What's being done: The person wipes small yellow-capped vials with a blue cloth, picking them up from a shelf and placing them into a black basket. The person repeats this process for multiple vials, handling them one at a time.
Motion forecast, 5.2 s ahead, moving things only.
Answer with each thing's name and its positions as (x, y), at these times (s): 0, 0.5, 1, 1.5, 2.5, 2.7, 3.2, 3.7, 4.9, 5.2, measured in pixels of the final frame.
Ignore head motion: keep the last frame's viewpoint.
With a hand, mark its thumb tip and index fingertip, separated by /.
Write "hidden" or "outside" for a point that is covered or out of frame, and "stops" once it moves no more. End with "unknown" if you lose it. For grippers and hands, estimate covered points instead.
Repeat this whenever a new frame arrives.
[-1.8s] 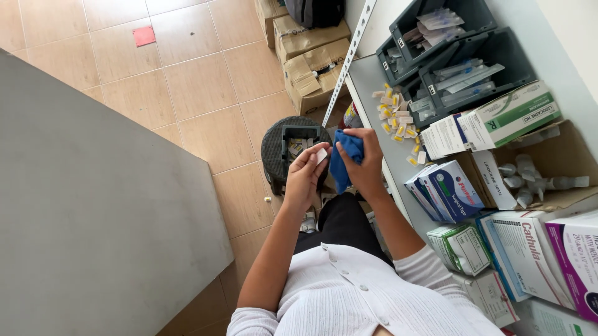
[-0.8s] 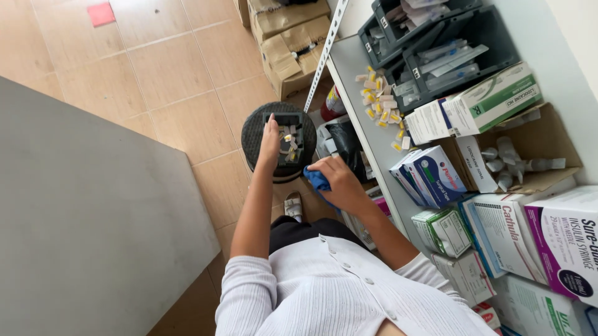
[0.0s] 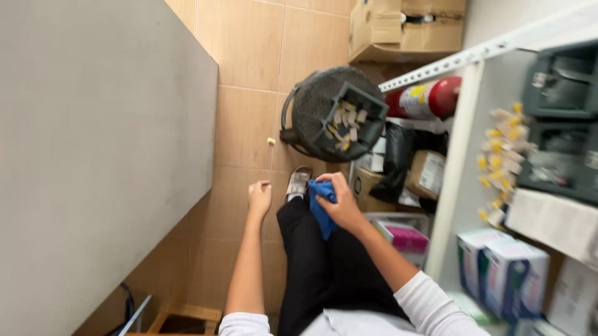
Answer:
blue cloth: (322, 203) (284, 219) (276, 231) (338, 185) (344, 163) (365, 136) (378, 119) (395, 144) (393, 131) (405, 137)
small yellow-capped vial: (271, 141) (271, 141) (267, 121) (333, 133) (382, 169) (394, 178) (447, 158) (473, 133) (341, 88) hidden
left hand: (267, 180)/(265, 177) (261, 141)/(267, 129) (266, 128)/(266, 123) (313, 147)/(311, 118) (337, 161)/(342, 143) (337, 155)/(335, 126) (336, 137)/(343, 117) (374, 140)/(377, 126) (325, 104)/(322, 95) (346, 100)/(346, 90)
right hand: (318, 192)/(320, 178) (280, 223)/(286, 197) (269, 246)/(271, 217) (332, 193)/(354, 171) (345, 173)/(354, 143) (356, 142)/(373, 115) (363, 119)/(382, 91) (397, 134)/(420, 115) (386, 123)/(401, 108) (400, 127)/(415, 115)

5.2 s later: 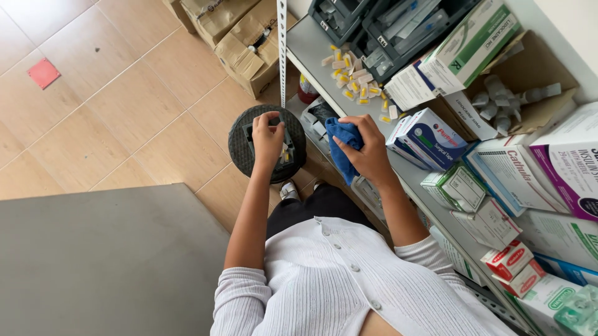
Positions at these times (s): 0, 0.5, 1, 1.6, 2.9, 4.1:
blue cloth: (344, 145) (395, 151) (416, 167) (407, 172) (399, 165) (297, 231)
bunch of yellow-capped vials: (353, 78) (353, 78) (360, 82) (369, 102) (351, 88) (262, 182)
left hand: (282, 123)/(277, 115) (344, 113)/(342, 87) (376, 113)/(371, 68) (380, 115)/(370, 91) (362, 80)/(359, 76) (261, 201)/(265, 182)
right hand: (335, 138)/(340, 120) (387, 141)/(398, 127) (411, 156)/(424, 143) (398, 165)/(408, 149) (390, 159)/(397, 143) (276, 234)/(257, 207)

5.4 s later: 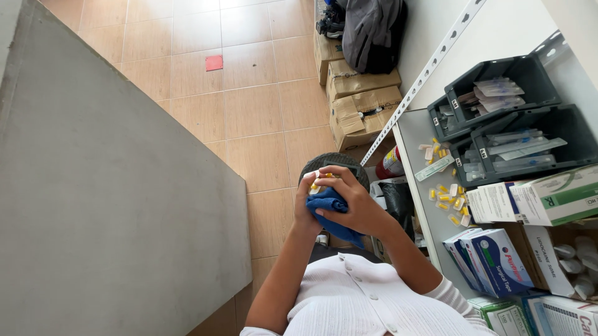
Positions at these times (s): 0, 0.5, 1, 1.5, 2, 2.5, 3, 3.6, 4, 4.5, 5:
blue cloth: (333, 212) (346, 216) (352, 204) (351, 192) (353, 196) (351, 196) (356, 202) (362, 204) (348, 197) (349, 200) (381, 204)
bunch of yellow-capped vials: (320, 182) (315, 186) (329, 208) (322, 199) (329, 199) (325, 194) (327, 192) (332, 201) (326, 194) (328, 195) (332, 174)
left hand: (311, 174)/(326, 173) (311, 174)/(318, 180) (332, 184)/(344, 187) (325, 178)/(327, 189) (332, 183)/(341, 180) (334, 182)/(337, 185) (338, 180)/(339, 182) (339, 187)/(339, 189) (333, 182)/(334, 184) (336, 188)/(336, 183) (336, 170)/(335, 169)
right hand: (319, 213)/(318, 182) (330, 216)/(321, 185) (338, 201)/(331, 177) (341, 179)/(348, 161) (340, 192)/(341, 171) (341, 188)/(346, 166) (343, 198)/(341, 175) (348, 196)/(346, 179) (337, 192)/(343, 169) (341, 190)/(346, 172) (372, 194)/(379, 181)

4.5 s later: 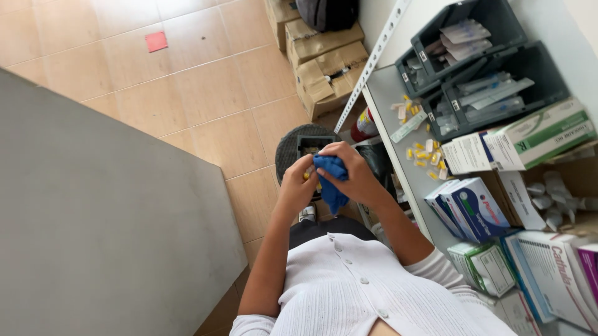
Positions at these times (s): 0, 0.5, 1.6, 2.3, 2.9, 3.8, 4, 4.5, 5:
blue cloth: (332, 180) (365, 179) (339, 173) (338, 165) (337, 184) (373, 179) (367, 180) (329, 177) (322, 174)
bunch of yellow-capped vials: (310, 176) (313, 152) (313, 181) (312, 174) (312, 182) (311, 158) (312, 152) (311, 160) (296, 162)
left hand: (317, 169)/(316, 163) (316, 148)/(315, 146) (319, 160)/(324, 167) (320, 159)/(317, 167) (314, 164)/(323, 167) (315, 155)/(316, 160) (316, 148)/(317, 158) (305, 143)/(313, 156) (299, 158)/(299, 166)
right hand: (321, 171)/(325, 152) (355, 170)/(361, 155) (329, 164)/(337, 142) (324, 158)/(327, 140) (329, 169)/(327, 152) (368, 163)/(371, 155) (363, 164)/(367, 157) (319, 167)/(322, 150) (311, 168)/(312, 151)

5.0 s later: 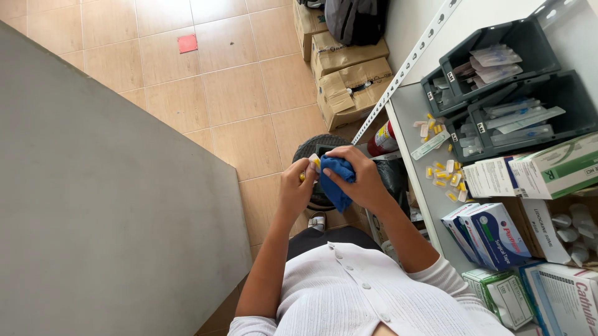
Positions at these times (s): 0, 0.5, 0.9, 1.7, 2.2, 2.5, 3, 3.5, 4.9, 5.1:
blue cloth: (335, 180) (334, 186) (345, 180) (348, 181) (347, 187) (355, 178) (355, 196) (379, 198) (354, 179) (363, 180)
bunch of yellow-capped vials: (310, 166) (313, 166) (318, 184) (325, 175) (317, 169) (331, 169) (340, 167) (340, 159) (326, 166) (336, 174)
left hand: (313, 163)/(312, 171) (312, 164)/(312, 172) (328, 169)/(329, 167) (332, 174)/(332, 157) (319, 156)/(327, 161) (342, 159)/(346, 157) (349, 158)/(352, 160) (346, 154)/(341, 145) (336, 159)/(339, 161) (345, 168)/(345, 172)
right hand: (325, 173)/(328, 156) (328, 174)/(332, 157) (333, 171)/(340, 153) (335, 172)/(339, 155) (331, 184)/(333, 166) (346, 165)/(352, 151) (350, 184)/(355, 170) (372, 184)/(374, 172) (343, 169)/(355, 152) (355, 167)/(365, 151)

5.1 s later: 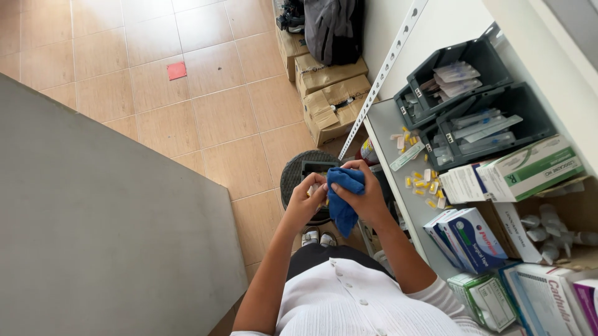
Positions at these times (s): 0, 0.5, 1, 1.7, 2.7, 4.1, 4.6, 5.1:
blue cloth: (344, 196) (344, 204) (359, 188) (337, 200) (355, 201) (352, 200) (344, 196) (347, 188)
bunch of yellow-capped vials: (319, 191) (323, 178) (334, 202) (311, 185) (316, 185) (326, 198) (321, 195) (320, 189)
left hand: (327, 185)/(327, 189) (322, 178)/(323, 181) (341, 189)/(340, 187) (316, 180)/(315, 180) (315, 182)/(314, 183) (335, 185)/(336, 188) (330, 189)/(330, 187) (330, 182)/(326, 186)
right hand: (335, 184)/(344, 168) (334, 203)/(340, 185) (348, 178)/(354, 161) (330, 193)/(338, 177) (347, 200)/(349, 183) (343, 189)/(347, 174) (335, 189)/(339, 171) (336, 186)/(342, 165)

